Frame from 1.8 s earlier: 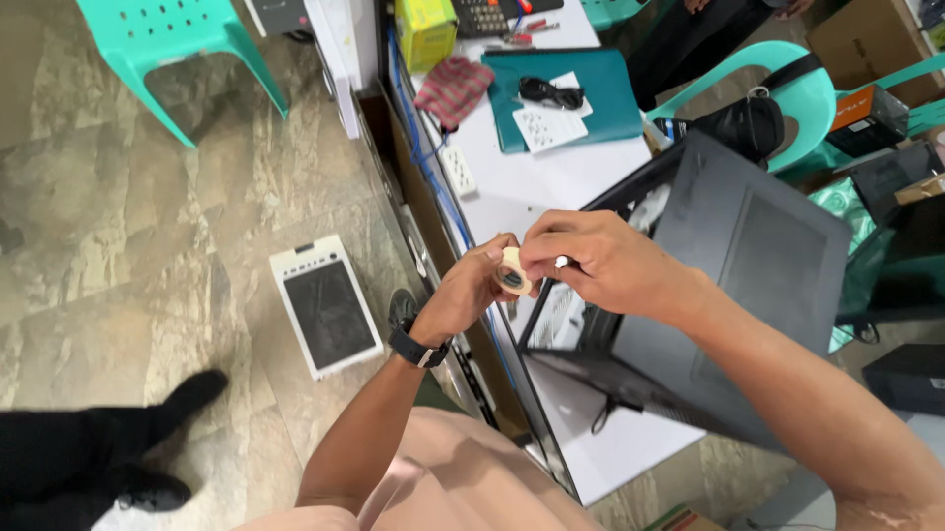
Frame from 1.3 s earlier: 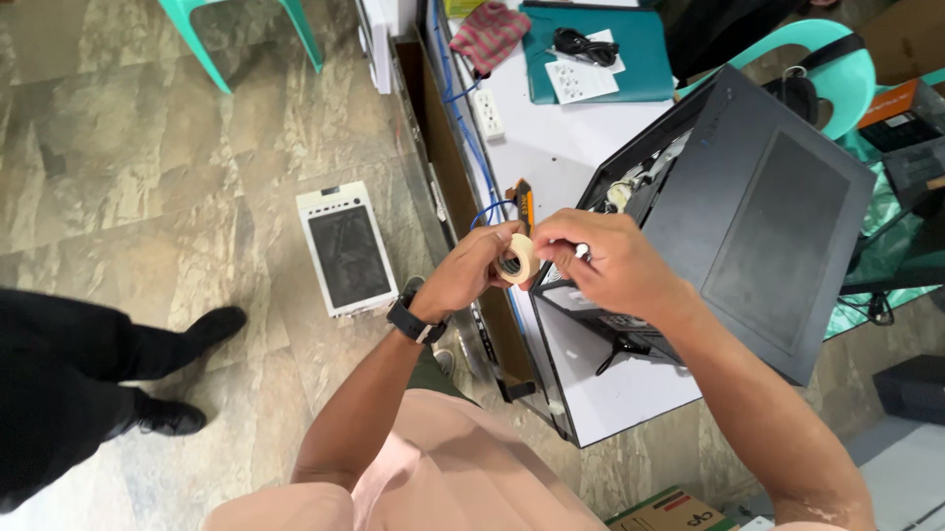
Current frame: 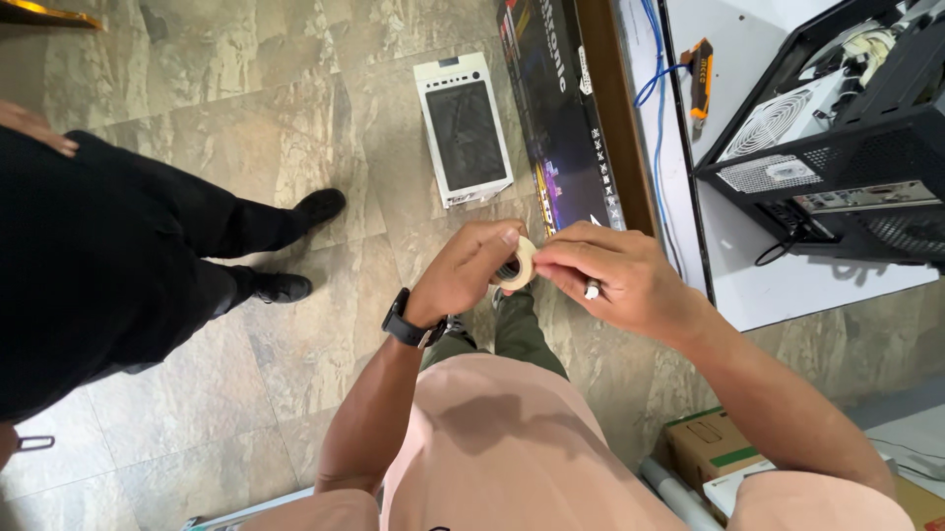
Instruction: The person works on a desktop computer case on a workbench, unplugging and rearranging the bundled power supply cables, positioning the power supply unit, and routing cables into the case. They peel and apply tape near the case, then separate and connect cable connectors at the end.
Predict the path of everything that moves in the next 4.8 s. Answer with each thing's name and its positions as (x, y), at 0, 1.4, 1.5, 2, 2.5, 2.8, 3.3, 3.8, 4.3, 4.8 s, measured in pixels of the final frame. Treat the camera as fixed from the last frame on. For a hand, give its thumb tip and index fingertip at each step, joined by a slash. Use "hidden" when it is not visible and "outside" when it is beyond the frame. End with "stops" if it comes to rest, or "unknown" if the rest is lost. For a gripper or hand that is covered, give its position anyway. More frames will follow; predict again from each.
roll of cream masking tape: (515, 264) (456, 192) (457, 181) (431, 164) (402, 156) (387, 136) (424, 55) (441, 73) (421, 72) (408, 95)
slim dark pen with silver tip: (592, 291) (514, 197) (508, 193) (516, 215) (527, 219) (538, 225) (557, 202) (515, 203) (482, 199) (447, 210)
strip of cream masking tape: hidden hidden hidden (465, 191) (454, 188) (454, 181) (486, 130) (474, 147) (447, 141) (426, 154)
left hand: (513, 228)/(520, 266) (423, 219)/(456, 189) (435, 229)/(458, 175) (414, 207)/(433, 158) (392, 207)/(404, 143) (382, 185)/(390, 121) (452, 78)/(439, 36) (459, 82)/(458, 70) (438, 83)/(441, 73) (423, 105)/(424, 99)
right hand: (545, 268)/(540, 254) (482, 197)/(477, 196) (480, 192)/(474, 196) (492, 211)/(494, 221) (502, 219)/(504, 226) (513, 222)/(514, 230) (535, 190)/(532, 198) (500, 185)/(496, 189) (474, 179)/(468, 183) (448, 187)/(448, 193)

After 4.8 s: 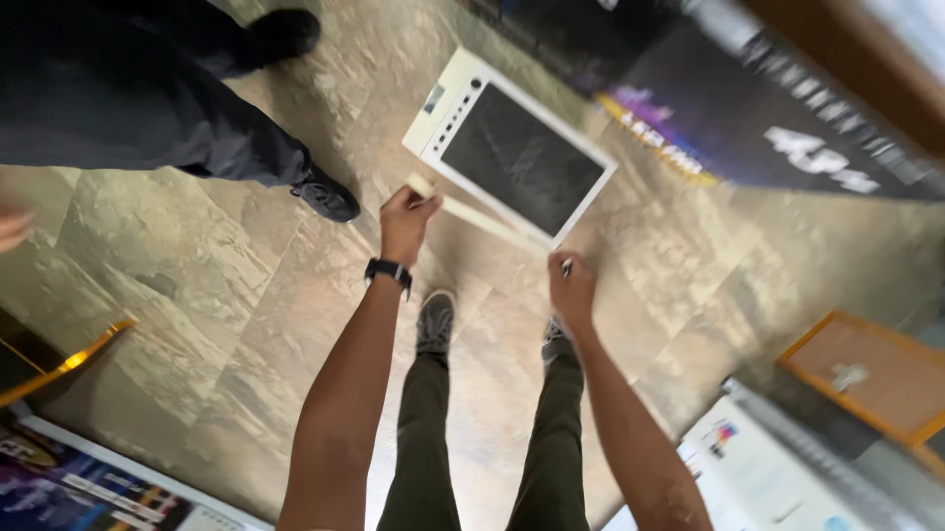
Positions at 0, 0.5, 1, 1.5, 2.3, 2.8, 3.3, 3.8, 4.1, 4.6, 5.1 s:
roll of cream masking tape: (421, 186) (443, 167) (446, 166) (448, 165) (433, 175) (446, 174) (403, 148) (391, 217) (416, 231) (443, 260) (519, 306)
slim dark pen with silver tip: (567, 267) (550, 242) (550, 242) (497, 228) (507, 212) (504, 208) (510, 211) (502, 256) (552, 304) (524, 220) (542, 153)
strip of cream masking tape: (490, 224) (496, 207) (498, 208) (497, 212) (500, 215) (499, 213) (501, 204) stops
left hand: (446, 182)/(439, 172) (464, 167)/(455, 162) (465, 169)/(457, 162) (465, 170)/(457, 161) (453, 167)/(449, 163) (456, 172)/(460, 165) (436, 141)/(428, 128) (413, 210)/(403, 207) (438, 229)/(430, 223) (465, 263)/(464, 252) (528, 305)/(528, 290)
right hand: (548, 242)/(550, 245) (544, 227)/(547, 233) (547, 230)/(550, 239) (477, 222)/(479, 185) (461, 206)/(461, 169) (456, 198)/(461, 189) (460, 199)/(462, 169) (480, 238)/(488, 190) (528, 277)/(545, 232) (550, 199)/(549, 198) (521, 284)/(510, 274)

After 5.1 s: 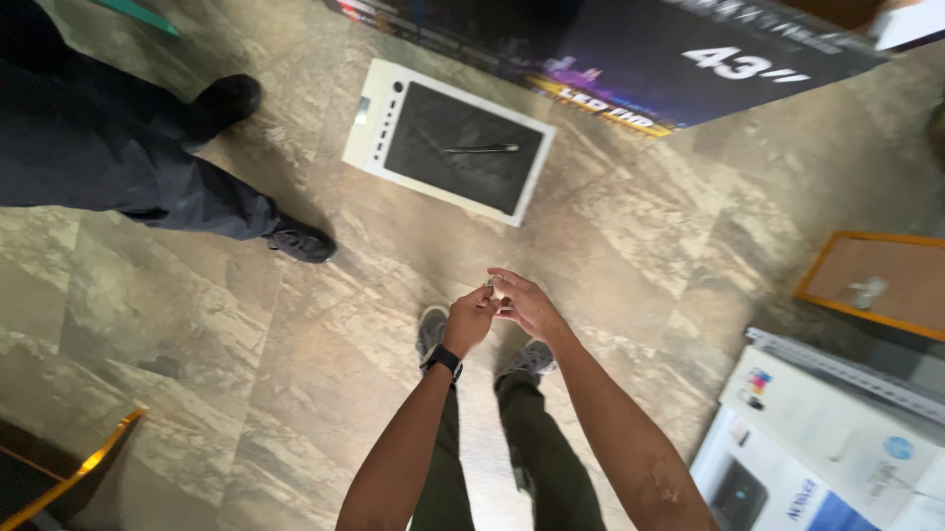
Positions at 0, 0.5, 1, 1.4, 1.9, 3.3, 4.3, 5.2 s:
roll of cream masking tape: (495, 292) (616, 278) (783, 205) outside outside outside outside hidden
left hand: (503, 288)/(501, 274) (592, 262)/(592, 252) (742, 192)/(726, 160) (900, 25)/(880, 3) outside outside outside unknown
right hand: (490, 269)/(479, 263) (603, 243)/(596, 257) (756, 189)/(749, 191) (881, 62)/(896, 44) outside unknown

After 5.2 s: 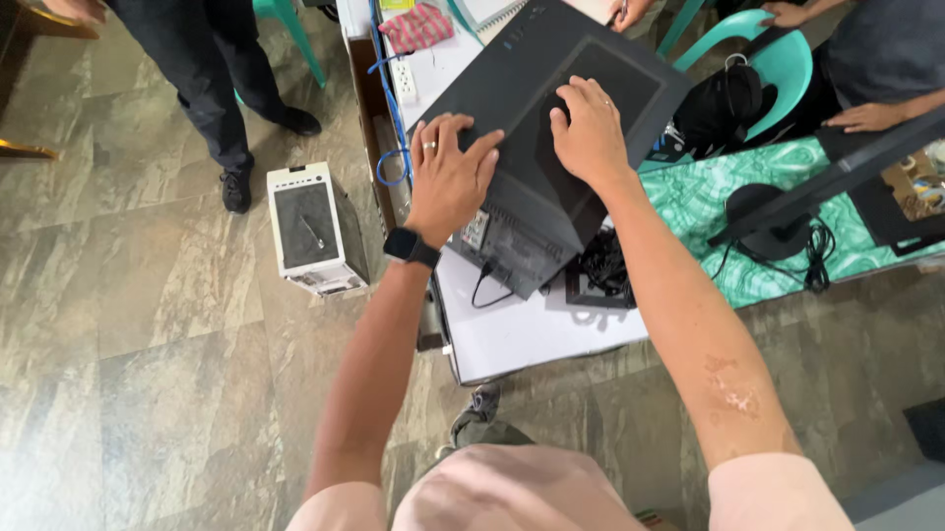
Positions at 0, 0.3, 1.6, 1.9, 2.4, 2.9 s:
left hand: (495, 158)/(500, 135) (494, 145)/(498, 116) (556, 213)/(529, 164) (544, 193)/(533, 151) (542, 187)/(532, 147) (497, 166)/(492, 112)
right hand: (554, 112)/(560, 88) (556, 130)/(563, 100) (575, 150)/(559, 127) (595, 165)/(575, 125) (577, 147)/(548, 121) (551, 118)/(511, 92)

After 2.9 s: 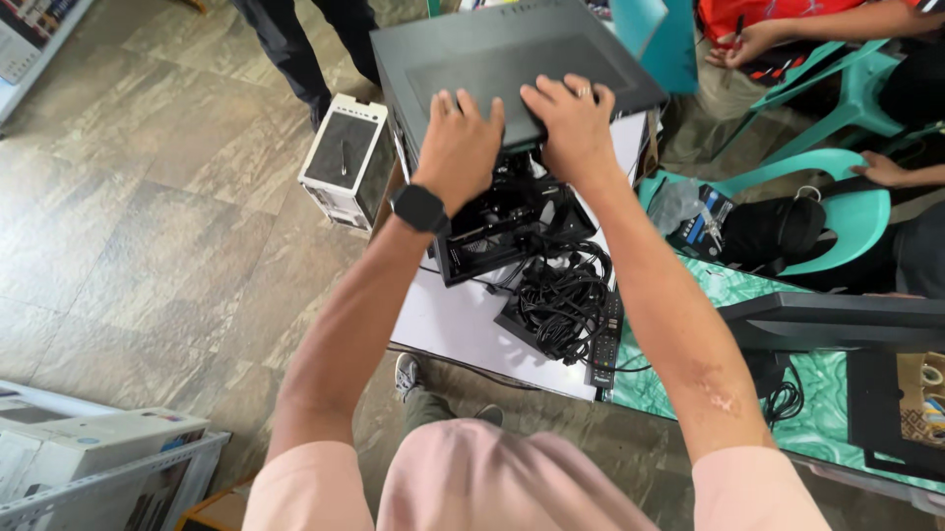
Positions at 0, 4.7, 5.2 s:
bundle of black power supply cables: (561, 299) (536, 265) (556, 243)
right hand: (556, 134)/(525, 91) (490, 162)/(482, 146) (418, 102)/(419, 109)

